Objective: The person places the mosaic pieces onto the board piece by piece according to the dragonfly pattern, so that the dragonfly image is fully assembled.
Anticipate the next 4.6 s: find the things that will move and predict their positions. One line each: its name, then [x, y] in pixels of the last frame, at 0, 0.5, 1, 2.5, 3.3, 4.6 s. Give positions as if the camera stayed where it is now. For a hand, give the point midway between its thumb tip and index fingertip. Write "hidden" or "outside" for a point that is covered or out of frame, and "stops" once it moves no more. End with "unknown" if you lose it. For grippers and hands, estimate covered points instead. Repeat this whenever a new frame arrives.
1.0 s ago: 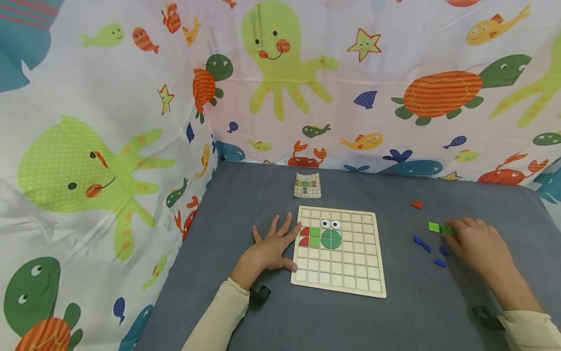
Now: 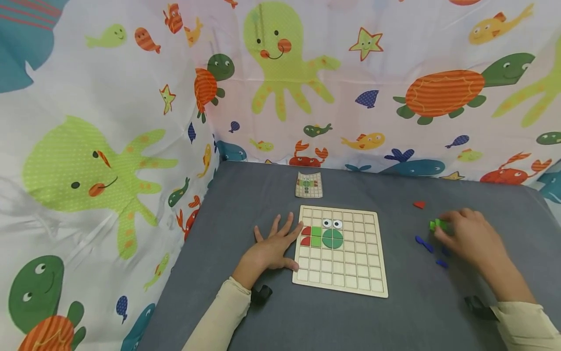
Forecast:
green square tile: [441, 224] [397, 225] [365, 228] [348, 234] stops
right hand: [437, 226] [395, 226] [365, 229] [347, 235] [419, 201] [411, 208]

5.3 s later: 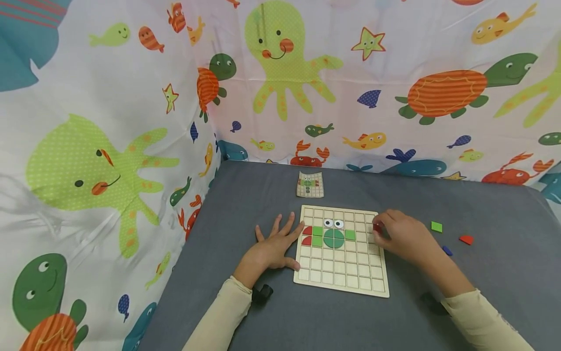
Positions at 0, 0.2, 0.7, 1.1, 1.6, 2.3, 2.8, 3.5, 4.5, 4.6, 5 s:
red quarter-circle tile: [377, 227] [370, 234] [362, 234] [361, 234] [360, 234] [360, 235] [359, 235] hidden [360, 236] stops
right hand: [376, 229] [369, 234] [361, 234] [361, 235] [360, 235] [358, 237] [359, 236] [354, 233] [431, 229] [433, 230] [437, 230]

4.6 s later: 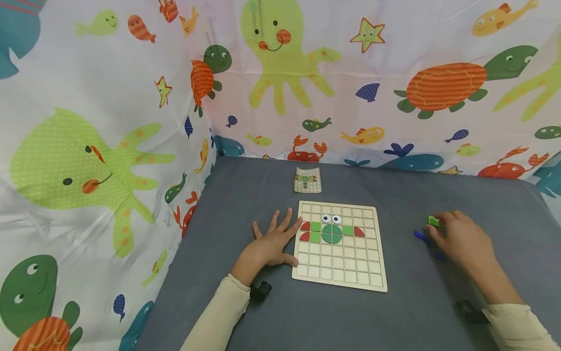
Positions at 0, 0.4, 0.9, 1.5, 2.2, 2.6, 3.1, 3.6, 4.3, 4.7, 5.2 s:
green square tile: [434, 221] [434, 221] [432, 220] [414, 214] [362, 233] [350, 239] stops
right hand: [430, 225] [435, 225] [430, 223] [412, 215] [362, 235] [351, 242] [349, 243] [349, 243] [386, 234] [433, 230] [464, 236]

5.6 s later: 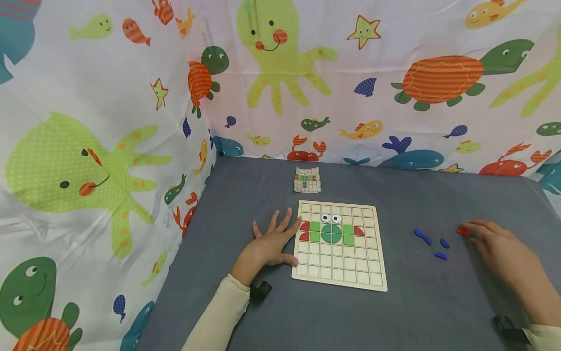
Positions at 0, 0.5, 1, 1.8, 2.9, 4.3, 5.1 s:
red quarter-circle tile: [463, 231] [461, 230] [442, 230] [374, 242] [359, 241] stops
right hand: [468, 235] [462, 234] [438, 235] [373, 245] [359, 244] [360, 241] [370, 232]

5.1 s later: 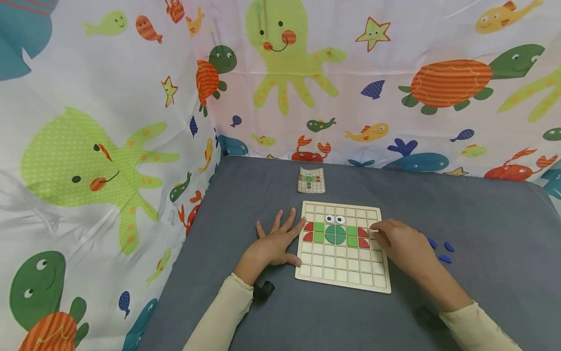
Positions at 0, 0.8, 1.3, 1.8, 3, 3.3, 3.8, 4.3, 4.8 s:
blue half-circle tile: hidden [422, 236] [422, 235] [415, 230] [410, 234] [399, 234] [357, 241] [333, 251] [332, 250]
right hand: [374, 233] [422, 237] [422, 237] [415, 232] [409, 235] [398, 236] [358, 243] [336, 250] [334, 250]

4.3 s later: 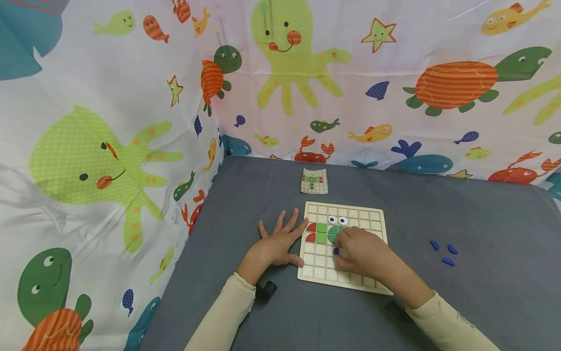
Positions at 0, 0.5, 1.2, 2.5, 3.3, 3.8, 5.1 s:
blue half-circle tile: [448, 261] [448, 261] [448, 261] [449, 260] [446, 264] [428, 266] [343, 250]
right hand: [339, 251] [337, 251] [336, 252] [451, 260] [444, 264] [428, 269] [345, 249]

